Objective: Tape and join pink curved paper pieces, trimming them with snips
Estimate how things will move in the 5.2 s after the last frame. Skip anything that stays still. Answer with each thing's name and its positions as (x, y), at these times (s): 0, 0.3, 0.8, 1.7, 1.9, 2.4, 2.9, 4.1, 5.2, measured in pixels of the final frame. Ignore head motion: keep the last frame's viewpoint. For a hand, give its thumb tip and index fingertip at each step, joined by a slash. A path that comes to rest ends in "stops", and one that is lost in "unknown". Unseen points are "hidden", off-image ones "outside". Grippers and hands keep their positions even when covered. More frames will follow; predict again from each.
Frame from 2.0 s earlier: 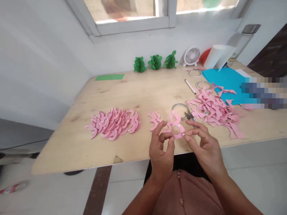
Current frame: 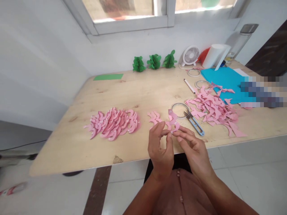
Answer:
pink curved paper piece: (173, 122) (173, 122) (176, 124) (174, 132) (180, 144) (182, 150) (184, 150) (180, 145) (180, 144)
left hand: (169, 135)/(164, 124) (167, 136)/(163, 124) (172, 136)/(164, 124) (171, 132)/(158, 120) (178, 140)/(168, 123) (183, 148)/(179, 131) (184, 148)/(180, 132) (178, 141)/(167, 123) (181, 143)/(174, 130)
right hand: (178, 137)/(173, 134) (179, 137)/(173, 132) (175, 134)/(174, 132) (182, 140)/(178, 140) (188, 131)/(183, 130) (184, 134)/(177, 129) (184, 135)/(178, 131) (185, 136)/(185, 120) (181, 136)/(182, 123)

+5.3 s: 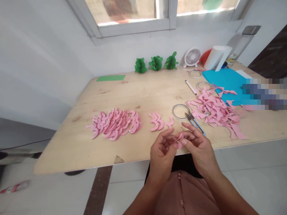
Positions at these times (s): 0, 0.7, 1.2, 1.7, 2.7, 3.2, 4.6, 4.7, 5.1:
pink curved paper piece: (179, 142) (179, 151) (172, 144) (174, 148) stops
left hand: (180, 141)/(174, 131) (178, 141)/(180, 137) (173, 135)/(171, 133) (174, 135)/(173, 134) (175, 135)/(173, 134) (176, 135)/(173, 134) (174, 134)/(171, 135) stops
right hand: (181, 138)/(182, 124) (180, 137)/(182, 122) (182, 139)/(179, 129) (179, 140)/(174, 134) (180, 141)/(174, 133) (180, 141)/(175, 134) (179, 144)/(172, 134) (178, 145)/(172, 134) (184, 143)/(179, 133)

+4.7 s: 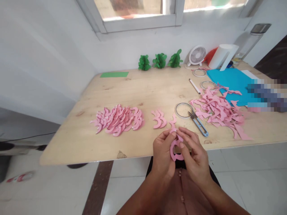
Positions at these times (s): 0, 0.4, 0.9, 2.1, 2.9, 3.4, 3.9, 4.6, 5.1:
pink curved paper piece: (177, 148) (177, 147) (181, 146) (183, 145) (181, 137) (173, 133) (175, 134) hidden hidden
blue-handled thread snips: (198, 123) (198, 123) (198, 123) (198, 123) (198, 123) (199, 122) (198, 121) (215, 119) (223, 120)
left hand: (178, 132)/(174, 133) (177, 132)/(175, 133) (179, 134)/(180, 132) (183, 147)/(183, 141) (175, 142)/(174, 136) (168, 139)/(167, 132) (169, 140)/(169, 135) (188, 123)/(191, 120) (186, 117)/(188, 118)
right hand: (182, 143)/(176, 132) (187, 141)/(183, 131) (183, 134)/(183, 139) (182, 127)/(183, 132) (180, 121)/(179, 125) (197, 126)/(197, 119) (199, 125)/(197, 116) (214, 119)/(216, 112) (226, 118)/(222, 114)

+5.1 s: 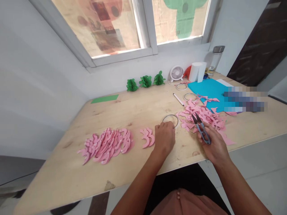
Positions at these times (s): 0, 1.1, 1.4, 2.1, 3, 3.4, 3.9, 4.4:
blue-handled thread snips: (201, 130) (210, 139) (213, 133) (197, 154) (196, 153) (195, 152) (194, 149) (192, 148)
thin tape roll: (170, 122) (175, 153) (172, 156) hidden hidden hidden hidden hidden
left hand: (172, 130)/(174, 131) (182, 150)/(187, 142) (180, 151)/(185, 146) (178, 152)/(181, 147) (179, 154)/(185, 150) (180, 153)/(185, 149) (180, 154)/(185, 150) (179, 155)/(185, 151)
right hand: (204, 127)/(202, 123) (194, 142)/(197, 145) (203, 136)/(198, 133) (197, 145)/(189, 154) (194, 147)/(189, 157) (194, 146)/(188, 156) (194, 146)/(187, 157) (192, 148)/(188, 158)

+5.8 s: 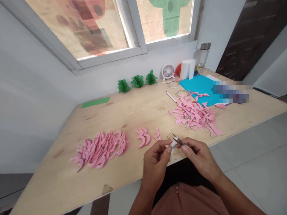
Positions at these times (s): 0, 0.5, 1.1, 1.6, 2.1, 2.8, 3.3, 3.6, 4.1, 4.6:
left hand: (173, 147)/(173, 145) (169, 146)/(170, 147) (167, 145)/(168, 146) (170, 147)/(171, 149) (170, 147)/(171, 149) (170, 149)/(171, 151) (167, 144)/(168, 145) (168, 143)/(168, 145) (168, 144)/(169, 145) (167, 146)/(168, 149)
right hand: (180, 146)/(177, 153) (179, 146)/(177, 153) (178, 147)/(177, 155) (176, 148)/(174, 154) (177, 148)/(175, 156) (177, 149)/(177, 156) (176, 151)/(177, 157) (177, 149)/(177, 156) stops

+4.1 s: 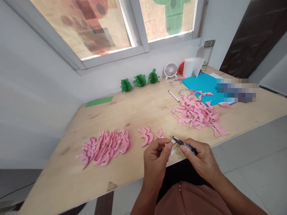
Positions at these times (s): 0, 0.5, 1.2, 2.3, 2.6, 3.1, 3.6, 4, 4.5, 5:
blue-handled thread snips: (183, 145) (183, 146) (184, 146) (183, 147) (185, 144) (202, 138) (197, 139) (188, 145) (183, 149) (183, 149)
thin tape roll: (173, 149) (172, 149) (170, 150) (172, 151) (171, 150) (169, 125) stops
left hand: (172, 143)/(172, 144) (171, 145)/(171, 148) (168, 143)/(169, 145) (171, 144)/(172, 146) (169, 143)/(171, 144) (176, 130)/(178, 123) (176, 127)/(178, 120) (173, 136)/(177, 135) (169, 142)/(176, 140) (170, 143)/(176, 140)
right hand: (181, 147)/(180, 152) (179, 148)/(180, 154) (180, 148)/(181, 154) (179, 148)/(179, 156) (181, 146)/(180, 148) (198, 140)/(197, 141) (194, 142)/(194, 141) (186, 147)/(186, 145) (181, 152)/(181, 146) (180, 152)/(181, 148)

